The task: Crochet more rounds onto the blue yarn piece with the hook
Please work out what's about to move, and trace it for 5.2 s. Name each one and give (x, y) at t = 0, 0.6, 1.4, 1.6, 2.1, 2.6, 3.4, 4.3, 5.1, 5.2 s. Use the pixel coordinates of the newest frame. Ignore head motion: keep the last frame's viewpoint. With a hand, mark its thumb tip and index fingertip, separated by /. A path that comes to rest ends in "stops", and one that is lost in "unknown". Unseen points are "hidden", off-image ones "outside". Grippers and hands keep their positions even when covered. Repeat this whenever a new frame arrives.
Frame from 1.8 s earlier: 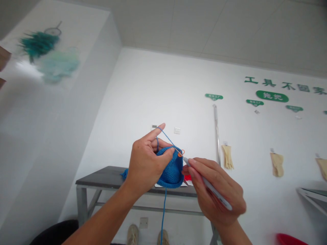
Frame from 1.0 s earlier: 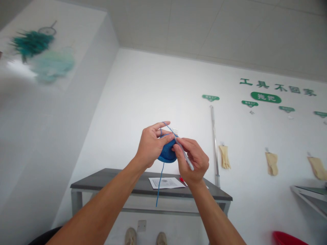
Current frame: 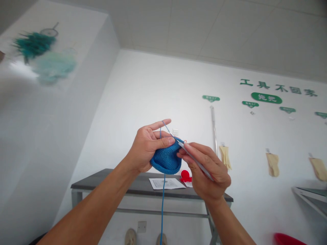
blue crochet piece: (168, 157) (168, 161) (164, 162) (164, 166) (169, 163) (174, 163) (171, 162) (164, 175) (157, 177) (156, 177)
gray crochet hook: (195, 160) (199, 163) (203, 163) (214, 163) (197, 151) (196, 165) (196, 163) (203, 164) (214, 169) (214, 170)
left hand: (182, 141)/(171, 121) (182, 144)/(169, 121) (177, 147)/(173, 124) (178, 151)/(178, 127) (181, 146)/(176, 122) (185, 143)/(174, 124) (180, 144)/(171, 120) (180, 154)/(179, 129) (179, 157)/(179, 135) (178, 158)/(179, 136)
right hand: (185, 156)/(185, 146) (190, 161)/(188, 151) (199, 166)/(185, 161) (204, 163)/(195, 158) (199, 146)/(192, 146) (190, 156)/(188, 149) (192, 155)/(187, 149) (194, 165)/(193, 154) (202, 169)/(198, 159) (203, 171)/(197, 160)

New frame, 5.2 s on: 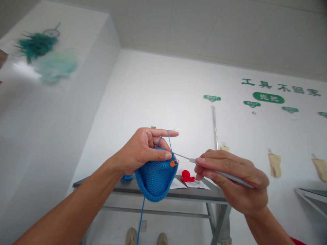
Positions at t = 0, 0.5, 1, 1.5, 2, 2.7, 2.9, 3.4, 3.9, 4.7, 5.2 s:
blue crochet piece: (156, 177) (155, 179) (156, 180) (174, 174) (174, 177) (174, 179) (174, 179) (174, 181) (175, 177) (177, 172) (172, 170)
gray crochet hook: (214, 170) (219, 170) (212, 164) (202, 155) (204, 157) (213, 159) (217, 161) (220, 164) (221, 169) (204, 169) (196, 179)
left hand: (178, 158)/(179, 136) (178, 162)/(182, 142) (179, 162)/(183, 141) (192, 153)/(184, 136) (189, 154)/(181, 135) (192, 156)/(183, 138) (189, 157)/(182, 139) (188, 157)/(181, 138) (186, 154)/(179, 135) (187, 149)/(178, 131) (191, 149)/(180, 133)
right hand: (202, 170)/(196, 160) (209, 171)/(200, 164) (211, 166)/(204, 160) (203, 151)/(196, 147) (204, 153)/(198, 148) (211, 156)/(204, 153) (214, 157)/(208, 153) (213, 161)/(208, 156) (207, 164)/(205, 158) (195, 162)/(192, 155) (186, 171)/(186, 160)

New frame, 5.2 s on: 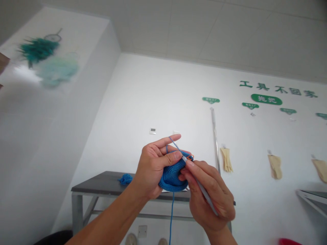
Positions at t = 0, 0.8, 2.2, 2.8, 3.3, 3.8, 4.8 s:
blue crochet piece: (174, 174) (173, 177) (172, 181) (168, 180) (169, 184) (180, 175) (170, 184)
gray crochet hook: (198, 182) (205, 181) (207, 183) (203, 186) (227, 177) (208, 174) (218, 184)
left hand: (193, 152)/(181, 136) (190, 154)/(179, 135) (185, 159)/(178, 140) (180, 158)/(178, 143) (184, 166)/(187, 147) (188, 154)/(183, 136) (189, 160)/(185, 141)
right hand: (188, 174)/(188, 164) (192, 175)/(189, 163) (205, 180)/(195, 169) (206, 187)/(184, 181) (213, 174)/(207, 169) (202, 164)/(199, 160) (200, 179)/(200, 169)

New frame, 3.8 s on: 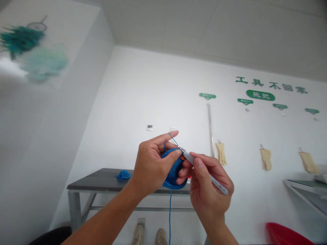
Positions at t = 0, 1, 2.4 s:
blue crochet piece: (175, 170) (164, 178) (154, 184)
gray crochet hook: (201, 168) (210, 177) (215, 164)
left hand: (182, 149)/(178, 131) (183, 154)/(180, 136) (177, 164)/(180, 155)
right hand: (196, 159)/(193, 155) (194, 173)/(193, 163) (211, 165)/(205, 160)

